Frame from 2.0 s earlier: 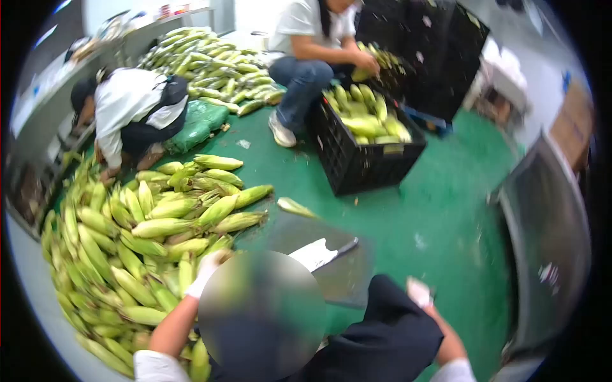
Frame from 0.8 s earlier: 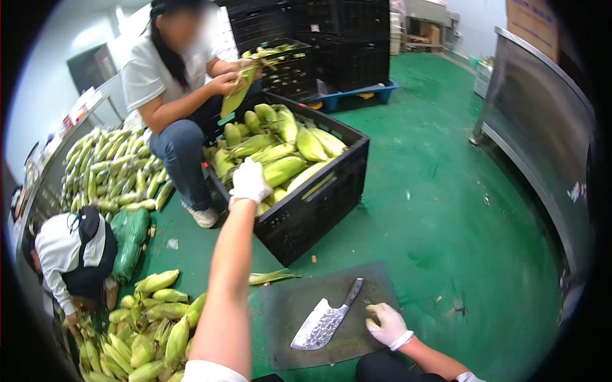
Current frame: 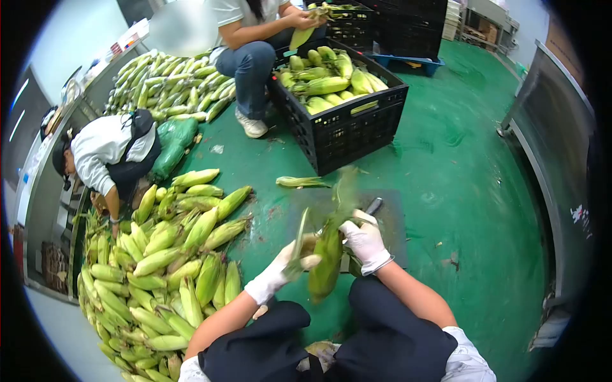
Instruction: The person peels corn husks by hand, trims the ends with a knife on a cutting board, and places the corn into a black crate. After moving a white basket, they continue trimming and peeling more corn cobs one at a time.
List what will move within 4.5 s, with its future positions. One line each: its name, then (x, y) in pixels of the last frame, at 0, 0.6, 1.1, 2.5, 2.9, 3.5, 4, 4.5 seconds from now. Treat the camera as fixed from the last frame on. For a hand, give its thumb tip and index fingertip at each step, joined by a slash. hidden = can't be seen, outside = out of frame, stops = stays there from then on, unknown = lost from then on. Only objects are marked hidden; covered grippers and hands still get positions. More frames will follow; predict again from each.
steel cleaver with dark handle: (371, 207) (371, 207) (371, 207) (371, 207) (371, 207) (371, 207) (348, 226) (322, 245)
corn cob with long green husk leaves: (327, 256) (318, 237) (318, 240) (339, 214) (383, 249) (302, 242) (307, 238) (325, 247)
left hand: (319, 263)/(320, 243) (302, 225)/(300, 223) (290, 221)/(291, 216) (356, 244)/(358, 231) (381, 282)/(391, 265) (308, 231)/(308, 225) (297, 208)/(319, 218) (310, 227)/(333, 237)
right hand: (339, 223)/(336, 221) (332, 229)/(331, 224) (345, 232)/(340, 227) (336, 222)/(356, 204) (395, 259)/(393, 255) (369, 236)/(367, 227) (380, 250)/(380, 241) (358, 290)/(363, 285)

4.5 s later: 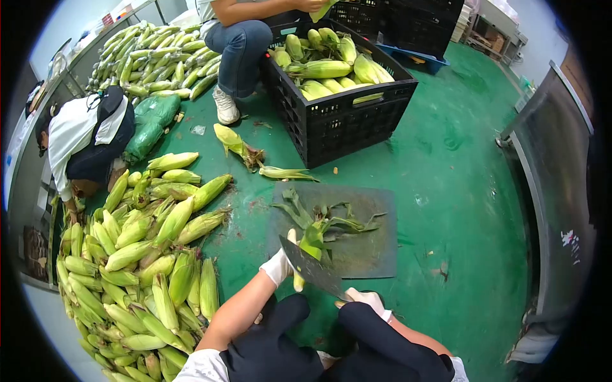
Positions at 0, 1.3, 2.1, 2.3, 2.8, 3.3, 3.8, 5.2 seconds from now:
steel cleaver with dark handle: (314, 270) (327, 245) (412, 179) (365, 230) (355, 224) (366, 225) (365, 228) (337, 212)
corn cob with long green husk leaves: (309, 250) (297, 249) (329, 233) (325, 234) (326, 234) (325, 231) (317, 243) (162, 217)
left hand: (294, 227)/(319, 240) (291, 264)/(287, 248) (312, 257)/(302, 241) (307, 255)/(299, 239) (313, 260)/(300, 237) (320, 257)/(316, 249) (306, 273)/(304, 271) (162, 242)/(175, 240)
right hand: (344, 304)/(350, 299) (332, 270)/(337, 284) (384, 228)/(386, 238) (365, 254)/(370, 267) (359, 251)/(365, 257) (367, 249)/(371, 256) (376, 253)/(379, 264) (346, 184)/(353, 180)

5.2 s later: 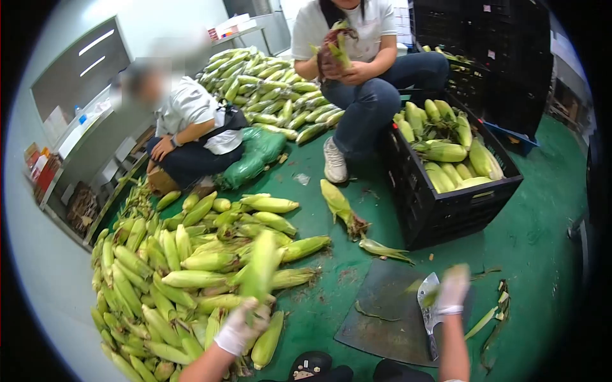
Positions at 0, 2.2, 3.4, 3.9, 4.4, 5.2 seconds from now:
left hand: (253, 298)/(265, 297) (575, 99)/(575, 105) (540, 60)/(540, 62) unknown

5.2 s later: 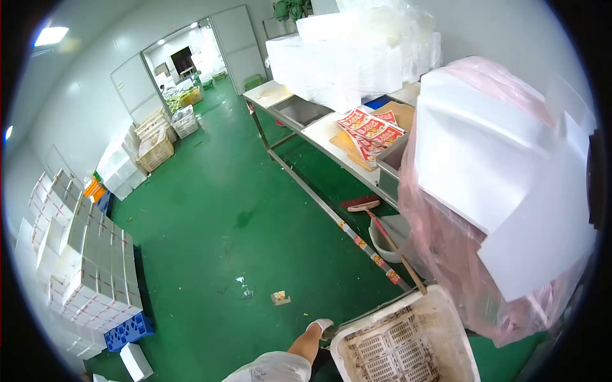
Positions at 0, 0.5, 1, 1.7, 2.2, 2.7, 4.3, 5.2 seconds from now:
white plastic basket with wire handles: hidden hidden (423, 374) outside hidden hidden hidden outside

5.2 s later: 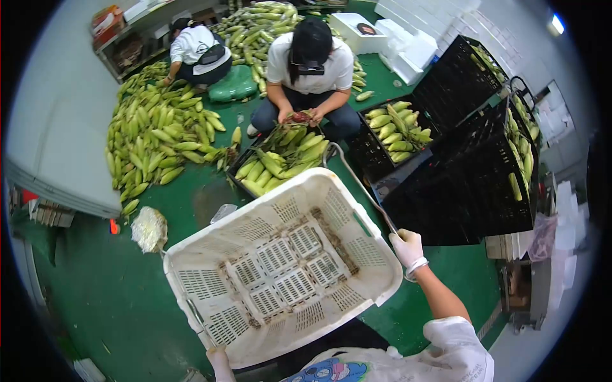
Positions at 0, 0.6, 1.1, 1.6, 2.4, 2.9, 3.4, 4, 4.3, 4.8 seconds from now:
white plastic basket with wire handles: (284, 270) (342, 219) (345, 217) (334, 221) (308, 233) (317, 233) (328, 225) (333, 227) (330, 231) (306, 226)
left hand: (222, 344)/(223, 346) (298, 293)/(298, 292) (282, 293)/(283, 300) (273, 267)/(274, 267) (302, 282)/(294, 273) (216, 340)/(217, 343) (208, 296)/(205, 292) (286, 259)/(284, 255) (271, 254)/(269, 255) (173, 299)/(175, 304)
right hand: (393, 234)/(394, 239) (398, 218)/(398, 220) (401, 224)/(402, 227) (388, 237)/(392, 235) (352, 294)/(356, 285) (313, 334)/(318, 334) (303, 285)/(308, 283) (302, 281)/(303, 284) (296, 278)/(305, 272) (278, 265)/(281, 265)

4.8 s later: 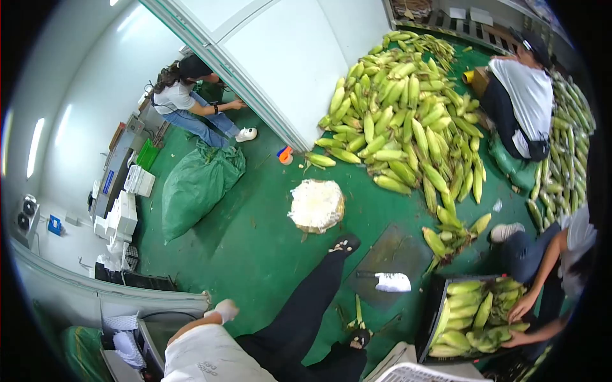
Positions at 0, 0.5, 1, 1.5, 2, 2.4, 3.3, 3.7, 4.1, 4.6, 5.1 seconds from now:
steel cleaver with dark handle: (390, 282) (390, 282) (390, 282) (395, 284) (381, 287) (380, 274) (397, 254) (405, 276) (388, 278) (402, 287) (391, 276)
white plastic basket with wire handles: (421, 371) outside stops
corn cob in green husk: (434, 243) (434, 243) (434, 243) (434, 243) (434, 243) (441, 243) (399, 245) (400, 255) (402, 253) (408, 255) (423, 188)
left hand: (240, 309)/(236, 314) (272, 189)/(268, 189) (315, 187)/(312, 186) (340, 173)/(341, 168) (415, 209)/(415, 209) (428, 246)/(434, 241) (393, 247)/(408, 249) (396, 252)/(406, 252) (399, 255)/(408, 254) (409, 248)/(416, 248) (418, 176)/(423, 175)
right hand: outside (313, 353)/(313, 353) (338, 297)/(338, 297) (371, 272)/(373, 280) (363, 279)/(360, 287) (361, 272)/(358, 278) (376, 257)/(373, 264) (382, 269)/(378, 272) (373, 271)/(369, 272) (383, 273)/(379, 275) (375, 273)/(370, 277)

